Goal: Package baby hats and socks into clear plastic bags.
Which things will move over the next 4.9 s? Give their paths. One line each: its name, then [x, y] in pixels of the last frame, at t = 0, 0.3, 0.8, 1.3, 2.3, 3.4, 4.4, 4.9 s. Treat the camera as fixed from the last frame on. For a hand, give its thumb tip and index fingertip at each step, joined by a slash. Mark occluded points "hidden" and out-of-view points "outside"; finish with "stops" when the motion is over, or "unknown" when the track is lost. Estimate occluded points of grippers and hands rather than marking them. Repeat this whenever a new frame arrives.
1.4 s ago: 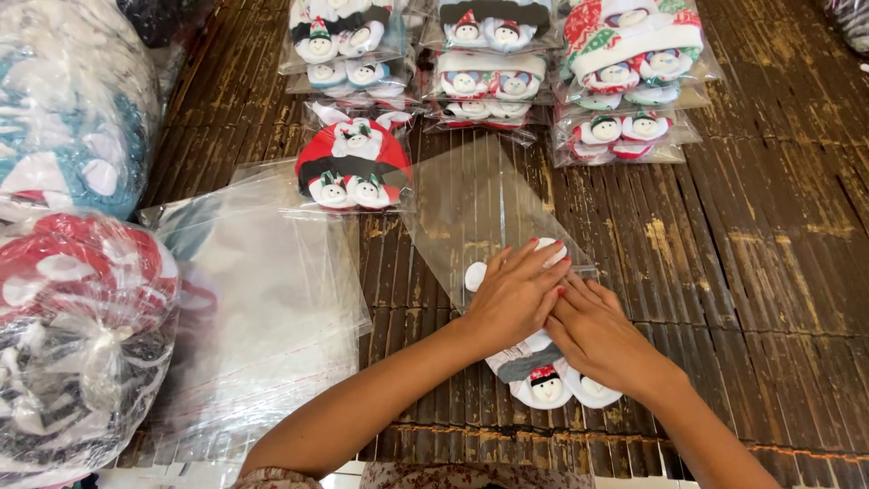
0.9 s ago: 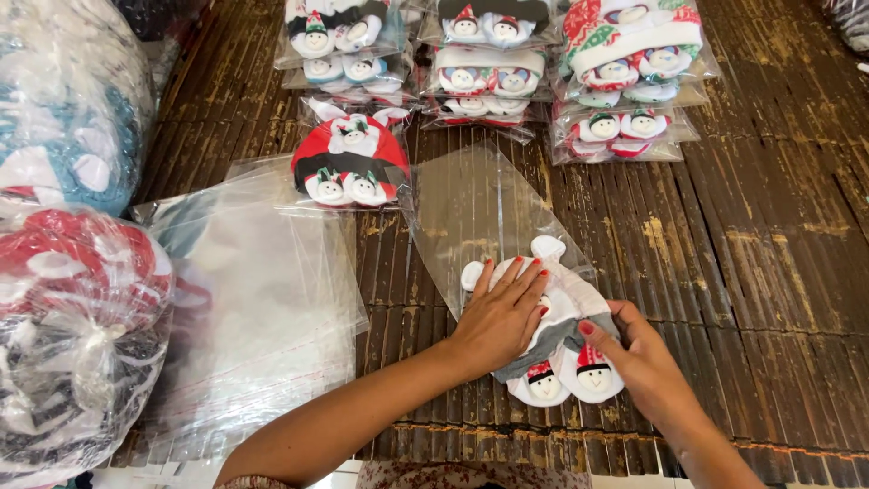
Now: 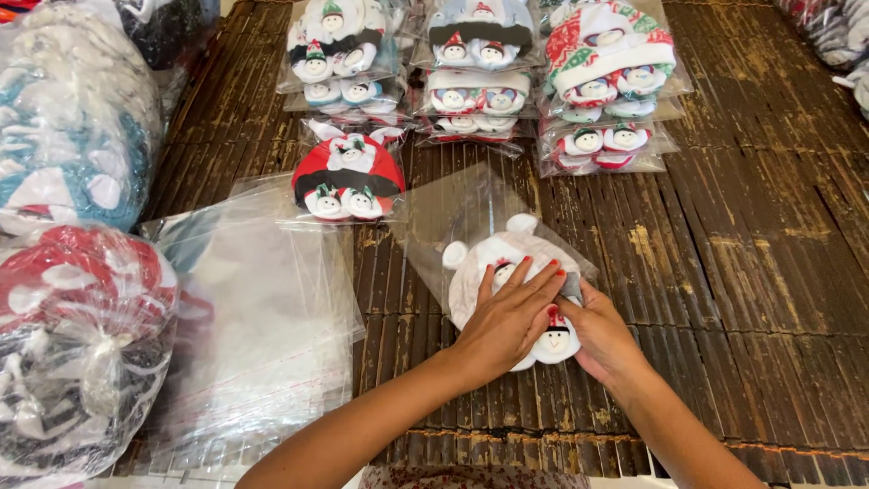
beige bear-ear baby hat and socks set: [519, 292] [521, 295] [528, 306] [505, 256] [502, 247] [501, 243] stops
clear plastic bag: [489, 251] [495, 258] [507, 262] [502, 261] [507, 270] [502, 257] [507, 267] [508, 264]
left hand: [548, 311]/[563, 275] [555, 318]/[574, 282] [553, 334]/[570, 305] [547, 323]/[559, 305] [467, 254]/[472, 226] [468, 261]/[473, 235] [464, 262]/[473, 233] [457, 274]/[482, 243]
right hand: [548, 299]/[548, 276] [578, 299]/[560, 268] [579, 395]/[586, 341] [529, 337]/[527, 315] [541, 318]/[522, 273] [493, 278]/[490, 262] [486, 325]/[484, 273] [497, 313]/[515, 254]

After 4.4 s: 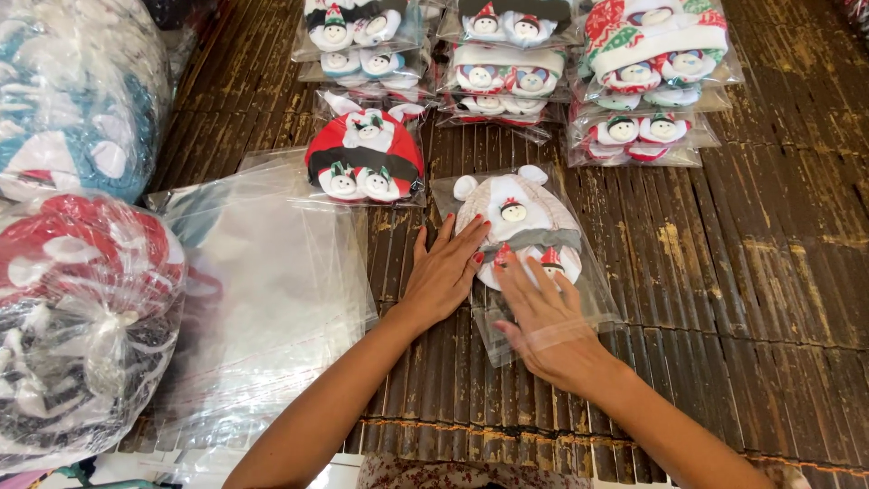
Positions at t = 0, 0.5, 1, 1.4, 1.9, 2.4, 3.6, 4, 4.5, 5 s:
beige bear-ear baby hat and socks set: [517, 234] [521, 233] [516, 234] [516, 235] [516, 230] [513, 234] [515, 233] [523, 228] [365, 148] [374, 139]
clear plastic bag: [523, 261] [523, 257] [522, 262] [520, 260] [520, 255] [514, 256] [515, 235] [523, 228] [365, 149] [374, 141]
left hand: [478, 254]/[488, 224] [469, 266]/[497, 234] [448, 254]/[459, 230] [474, 299]/[466, 300] [458, 291]/[455, 285] [454, 283]/[453, 284] [459, 262]/[439, 254] [480, 233]/[465, 207] [304, 169]/[298, 137] [342, 129]/[325, 92]
right hand: [498, 321]/[498, 266] [510, 307]/[532, 247] [576, 424]/[554, 358] [612, 258]/[605, 269] [607, 268]/[600, 272] [599, 287]/[587, 289] [581, 289]/[587, 276] [573, 290]/[582, 269] [585, 291]/[578, 279] [587, 287]/[580, 277]

